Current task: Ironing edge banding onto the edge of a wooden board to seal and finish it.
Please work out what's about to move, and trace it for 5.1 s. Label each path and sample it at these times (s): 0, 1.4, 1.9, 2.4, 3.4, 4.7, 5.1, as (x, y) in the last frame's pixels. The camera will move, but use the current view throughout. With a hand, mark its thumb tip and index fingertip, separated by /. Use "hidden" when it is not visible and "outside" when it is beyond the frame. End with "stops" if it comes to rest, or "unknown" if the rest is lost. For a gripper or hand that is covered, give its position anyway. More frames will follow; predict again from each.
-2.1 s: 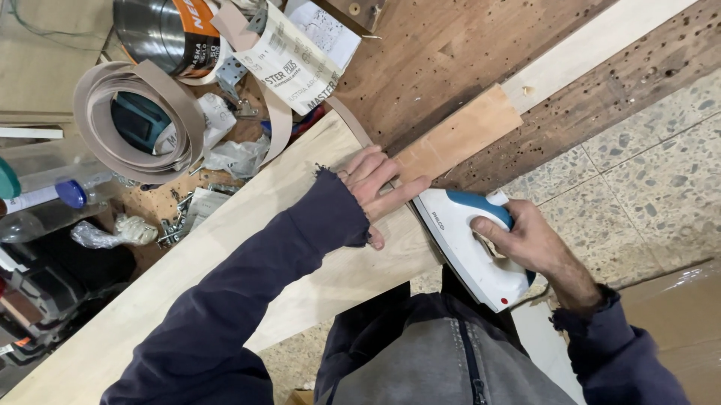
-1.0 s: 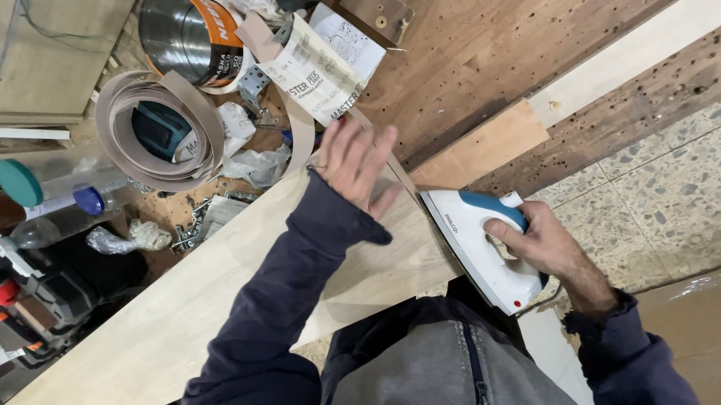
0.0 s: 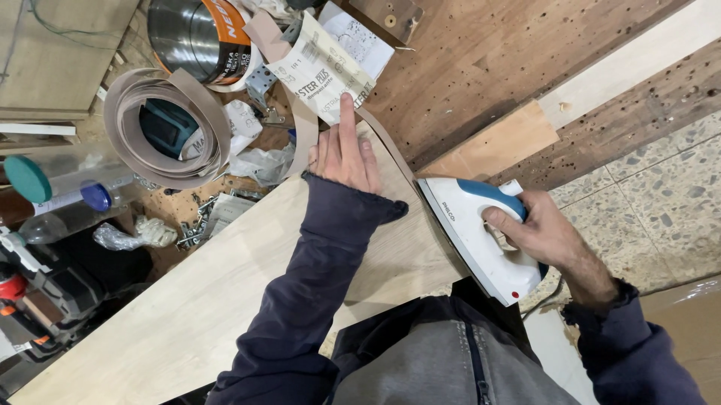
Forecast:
white and blue clothes iron: (479, 236) (475, 235) (473, 234) (460, 216) (462, 220) (466, 221) (483, 257)
long pale wooden board: (225, 290) (240, 278) (242, 294) (236, 308) (240, 315) (246, 334) (245, 334)
short beige edge banding strip: (406, 172) (404, 177) (406, 184) (402, 187) (411, 201) hidden (427, 230)
left hand: (362, 143)/(341, 97) (351, 125)/(357, 132) (356, 137)/(360, 135) (352, 144)/(356, 155) (358, 158)/(363, 161) (367, 179)/(374, 183) (364, 179)/(370, 183)
right hand: (486, 216)/(503, 228) (482, 215)/(493, 228) (479, 214)/(491, 224) (467, 191)/(481, 204) (473, 199)/(482, 207) (475, 204)/(481, 209) (494, 241)/(500, 248)

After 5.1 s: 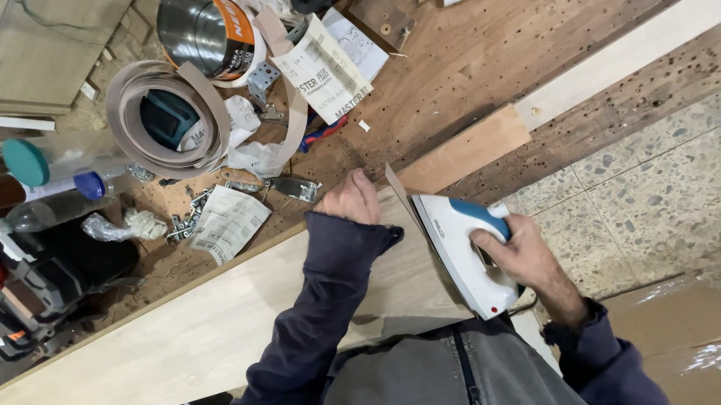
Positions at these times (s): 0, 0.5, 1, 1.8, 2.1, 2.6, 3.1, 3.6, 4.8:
white and blue clothes iron: (466, 251) (482, 279) (492, 294) (444, 218) (421, 182) (441, 214) (471, 262) (477, 271) (418, 182)
short beige edge banding strip: (417, 222) (423, 228) (424, 230) (405, 211) (440, 264) (405, 218) (413, 216) (412, 215) (440, 262)
left hand: (360, 172)/(366, 177) (357, 172)/(362, 180) (353, 168)/(352, 171) (341, 150)/(344, 155) (344, 152)/(343, 158) (343, 151)/(347, 158) (340, 150)/(344, 160) (337, 147)/(345, 157) (342, 157)/(349, 161)
right hand: (476, 235)/(482, 243) (489, 267)/(495, 271) (497, 280)/(503, 284) (447, 194)/(458, 202) (430, 158)/(440, 161) (449, 191)/(453, 194) (477, 245)/(481, 247) (482, 253)/(488, 257) (425, 160)/(436, 162)

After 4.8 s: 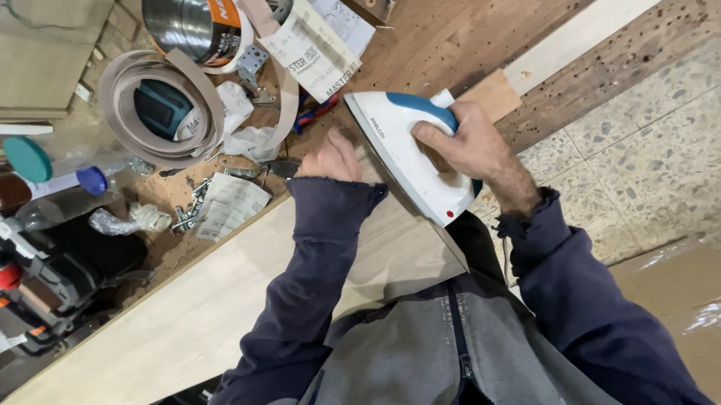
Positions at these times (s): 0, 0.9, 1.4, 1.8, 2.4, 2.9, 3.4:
white and blue clothes iron: (411, 153) (470, 233) (517, 262) (660, 162) (593, 135) (582, 131) (582, 131)
long pale wooden board: (237, 292) (242, 292) (235, 289) (241, 275) (237, 267) (232, 275) (216, 285)
short beige edge banding strip: (437, 231) (409, 192) (407, 196) (402, 184) (401, 178) (403, 180) (408, 182)
left hand: (335, 132)/(343, 137) (336, 131)/(337, 145) (326, 133)/(325, 133) (320, 115)/(327, 128) (317, 109)/(322, 125) (313, 114)/(315, 111) (311, 103)/(318, 120)
right hand: (417, 131)/(429, 134) (474, 219)/(480, 223) (529, 256)/(534, 251) (612, 190)/(631, 173) (543, 162)/(565, 137) (441, 260)/(436, 241) (418, 259)/(420, 248)

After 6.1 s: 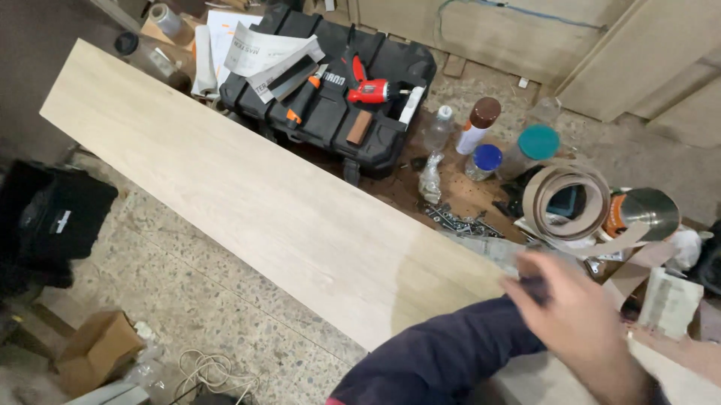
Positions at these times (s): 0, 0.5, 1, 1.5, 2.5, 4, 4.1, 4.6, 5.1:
long pale wooden board: (287, 208) (280, 208) (435, 284) (462, 296) (473, 308) (464, 323) (462, 326) (456, 330) (449, 321)
small brown block: (359, 127) (367, 124) outside outside outside outside outside outside outside
left hand: (591, 318)/(554, 282) (486, 236)/(466, 227) (604, 322)/(552, 292) (622, 323)/(556, 282) (620, 331)/(556, 292) (624, 340)/(554, 295) stops
right hand: (506, 288)/(524, 259) (363, 146)/(373, 106) outside outside/(707, 385) outside outside outside outside outside/(698, 392)

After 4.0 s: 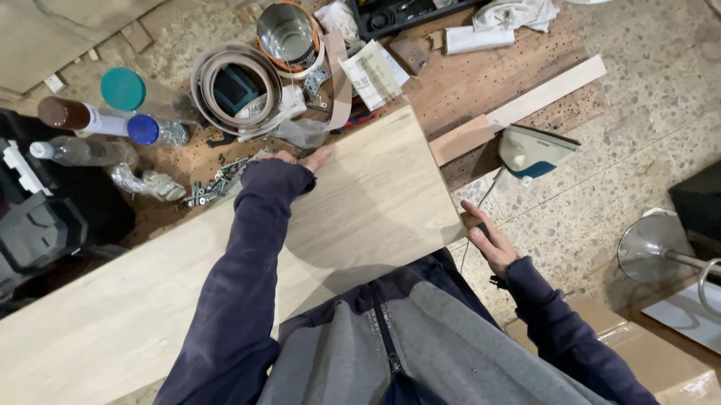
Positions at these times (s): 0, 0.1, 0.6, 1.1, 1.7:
long pale wooden board: (225, 276) (226, 278) (223, 288) (211, 289) (218, 290)
small brown block: (475, 225) (477, 226) (445, 164) (433, 134) (425, 106)
right hand: (471, 232)/(466, 205) (473, 233)/(467, 206) (446, 175)/(441, 148) (428, 140)/(424, 115) (425, 119)/(419, 94)

